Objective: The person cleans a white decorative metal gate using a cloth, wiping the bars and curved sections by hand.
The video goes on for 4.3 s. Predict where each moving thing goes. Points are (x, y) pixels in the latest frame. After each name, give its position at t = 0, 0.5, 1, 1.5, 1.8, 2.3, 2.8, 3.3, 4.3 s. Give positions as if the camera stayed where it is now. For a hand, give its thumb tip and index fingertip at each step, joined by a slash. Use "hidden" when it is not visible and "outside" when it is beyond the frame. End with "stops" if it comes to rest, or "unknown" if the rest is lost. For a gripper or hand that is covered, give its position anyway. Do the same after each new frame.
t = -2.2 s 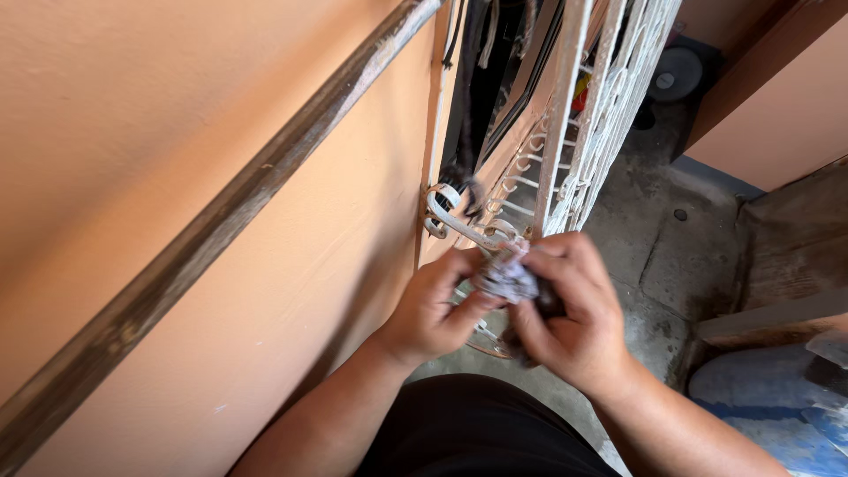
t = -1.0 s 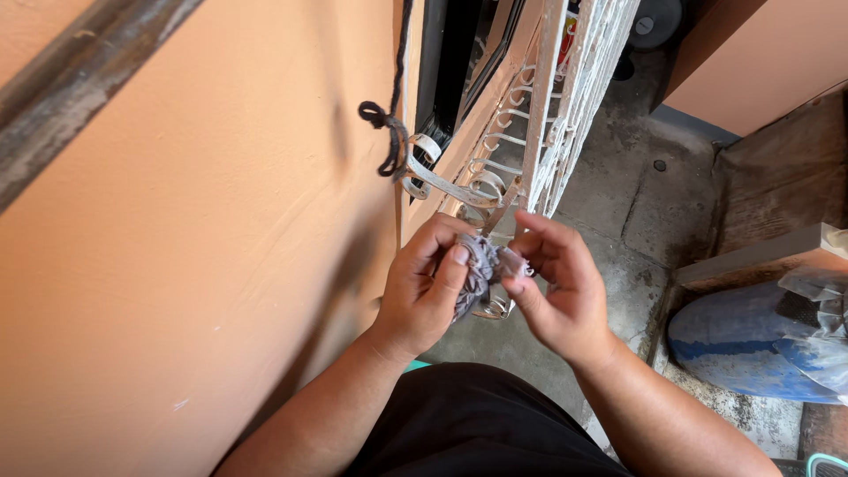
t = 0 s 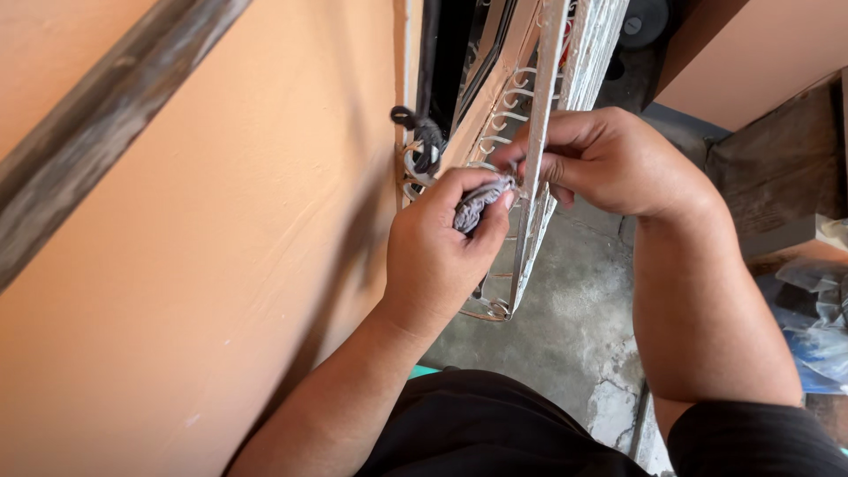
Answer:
gray cleaning cloth: (480, 205) (469, 218) (472, 217) (452, 209) (458, 218) (447, 216) (440, 221) (475, 260) (457, 206)
left hand: (510, 199)/(495, 184) (494, 217)/(474, 212) (495, 219)/(470, 214) (469, 206)/(457, 184) (480, 216)/(468, 204) (476, 210)/(459, 208) (464, 212)/(451, 194) (477, 189)/(474, 193) (473, 195)/(458, 184)
right hand: (529, 159)/(503, 153) (517, 162)/(498, 162) (516, 154)/(503, 160) (487, 150)/(473, 147) (482, 164)/(471, 166) (481, 162)/(477, 162) (469, 161)/(456, 172) (497, 167)/(469, 151) (485, 164)/(481, 158)

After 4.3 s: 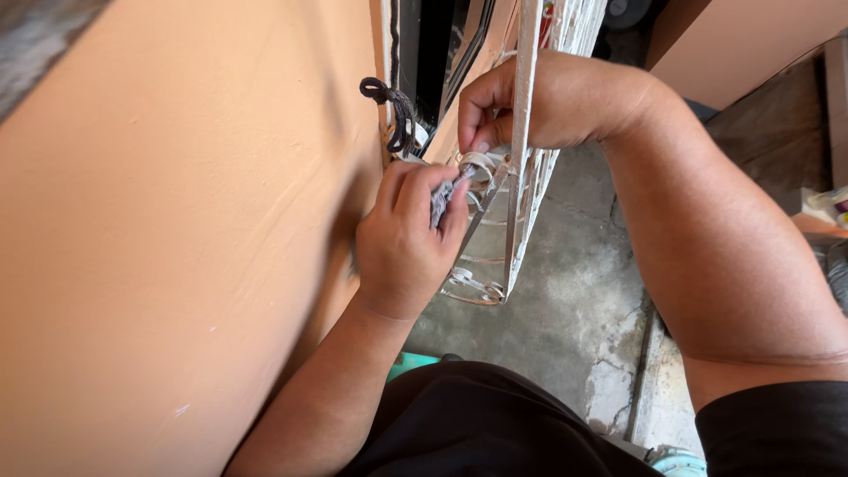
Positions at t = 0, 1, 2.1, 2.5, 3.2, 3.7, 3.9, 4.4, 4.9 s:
gray cleaning cloth: (447, 195) (444, 192) (451, 205) (410, 168) (405, 177) (418, 158) (415, 174) (407, 163) (410, 170)
left hand: (462, 182)/(446, 171) (453, 190)/(437, 176) (466, 196)/(447, 191) (409, 178)/(390, 162) (406, 181)/(387, 171) (421, 159)/(396, 132) (419, 163)/(406, 152) (413, 152)/(396, 134) (418, 162)/(398, 138)
right hand: (474, 152)/(470, 146) (472, 147)/(465, 146) (457, 134)/(434, 129) (444, 164)/(435, 145) (424, 137)/(409, 128) (436, 156)/(426, 152) (427, 125)/(418, 124) (439, 113)/(430, 110) (439, 120)/(437, 114)

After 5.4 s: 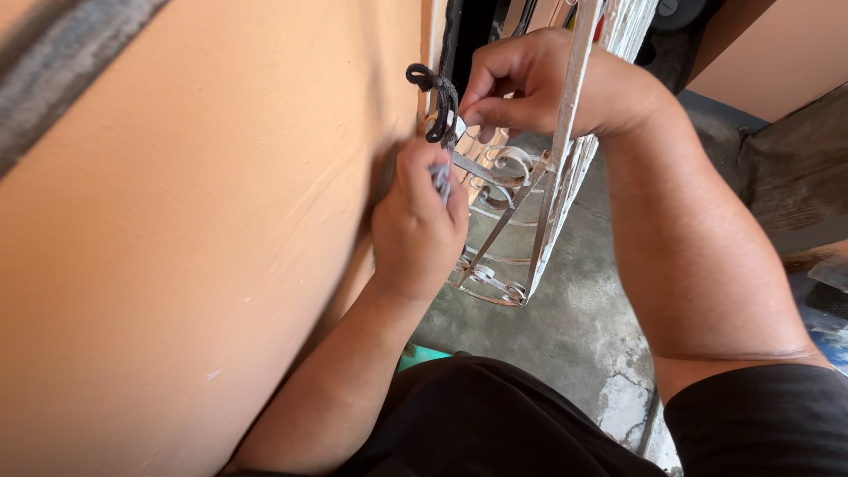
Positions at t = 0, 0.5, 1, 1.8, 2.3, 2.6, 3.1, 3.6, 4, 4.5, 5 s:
gray cleaning cloth: (441, 178) (437, 176) (436, 172) (457, 203) (436, 177) (459, 198) (459, 190) (462, 118) (446, 125) (452, 129) (444, 130)
left hand: (453, 168)/(438, 149) (454, 165)/(434, 135) (444, 159)/(425, 127) (465, 200)/(457, 186) (441, 188)/(429, 180) (469, 198)/(459, 184) (473, 171)/(461, 163) (458, 123)/(450, 89) (444, 139)/(431, 125) (452, 139)/(436, 129) (438, 148)/(428, 156)
right hand: (470, 118)/(469, 113) (467, 111)/(468, 108) (436, 98)/(443, 97) (489, 153)/(488, 147) (464, 122)/(446, 110) (478, 153)/(471, 149) (491, 68)/(473, 57) (474, 92)/(468, 81) (458, 102)/(453, 88) (461, 93)/(449, 80) (465, 102)/(459, 81)

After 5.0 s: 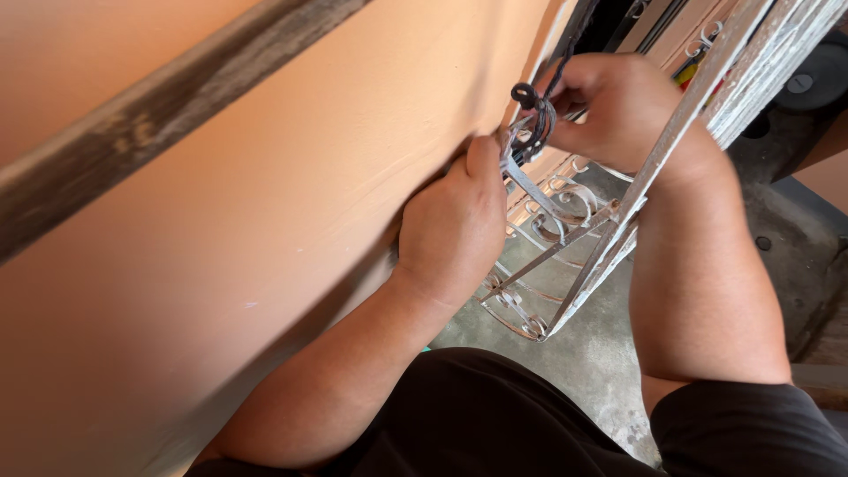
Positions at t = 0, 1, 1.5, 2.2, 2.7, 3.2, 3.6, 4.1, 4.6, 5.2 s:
gray cleaning cloth: (509, 146) (488, 199) (497, 217) (480, 201) (491, 199) (493, 192) (485, 204) (486, 185) (489, 184) (494, 184)
left hand: (498, 162)/(487, 167) (499, 209)/(495, 182) (499, 224)/(491, 179) (485, 213)/(481, 161) (494, 209)/(490, 163) (500, 205)/(488, 159) (501, 206)/(482, 151) (484, 201)/(480, 160) (480, 206)/(488, 173) (489, 213)/(490, 159)
right hand: (537, 124)/(537, 102) (544, 166)/(539, 144) (535, 164)/(515, 146) (521, 151)/(506, 147) (523, 153)/(511, 143) (517, 153)/(502, 144) (519, 160)/(513, 144) (523, 165)/(519, 135) (536, 152)/(523, 152) (532, 154)/(520, 149)

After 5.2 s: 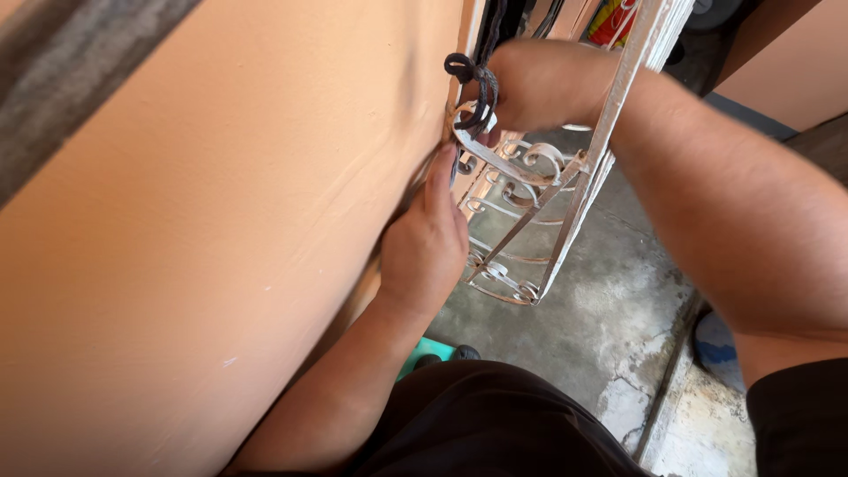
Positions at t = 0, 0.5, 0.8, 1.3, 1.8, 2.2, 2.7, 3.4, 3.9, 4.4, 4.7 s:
gray cleaning cloth: (454, 170) (452, 166) (451, 175) (458, 187) (447, 192) (449, 203) (452, 205) (457, 225) (462, 229) (478, 239) (476, 242)
left hand: (456, 201)/(443, 146) (449, 205)/(440, 150) (455, 197)/(434, 147) (455, 211)/(450, 161) (451, 207)/(443, 174) (451, 206)/(451, 189) (454, 208)/(456, 203) (447, 206)/(453, 201) (451, 198)/(461, 217) (426, 167)/(434, 207) (429, 174)/(434, 224)
right hand: (485, 129)/(472, 127) (493, 111)/(472, 115) (485, 117)/(474, 119) (490, 118)/(481, 118) (485, 120)/(460, 112) (489, 115)/(480, 124) (492, 118)/(485, 123) (491, 116)/(482, 119) (483, 105)/(479, 103) (476, 106)/(473, 108) (478, 105)/(478, 102)

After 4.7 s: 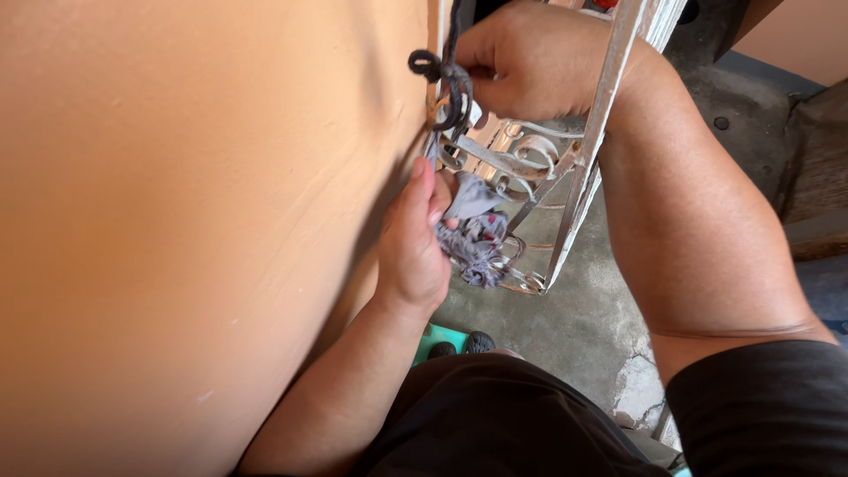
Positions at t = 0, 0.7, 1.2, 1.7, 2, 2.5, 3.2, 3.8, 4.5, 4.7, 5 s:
gray cleaning cloth: (470, 232) (461, 238) (455, 221) (458, 238) (471, 244) (461, 212) (485, 238) (501, 259) (507, 244) (510, 251) (519, 247)
left hand: (416, 164)/(426, 216) (425, 178)/(438, 224) (430, 185)/(443, 226) (422, 180)/(452, 183) (439, 182)/(461, 191) (444, 203)/(469, 221) (498, 236)/(474, 243) (522, 219)/(501, 230) (523, 187)/(492, 216) (523, 184)/(492, 218) (528, 182)/(506, 217)
right hand: (466, 85)/(466, 82) (475, 98)/(469, 102) (475, 120)/(464, 101) (463, 95)/(450, 95) (467, 104)/(457, 102) (518, 57)/(501, 38) (584, 206)/(592, 186) (608, 139)/(569, 130) (560, 152)/(538, 150) (556, 149)/(538, 144) (562, 154)/(545, 149)

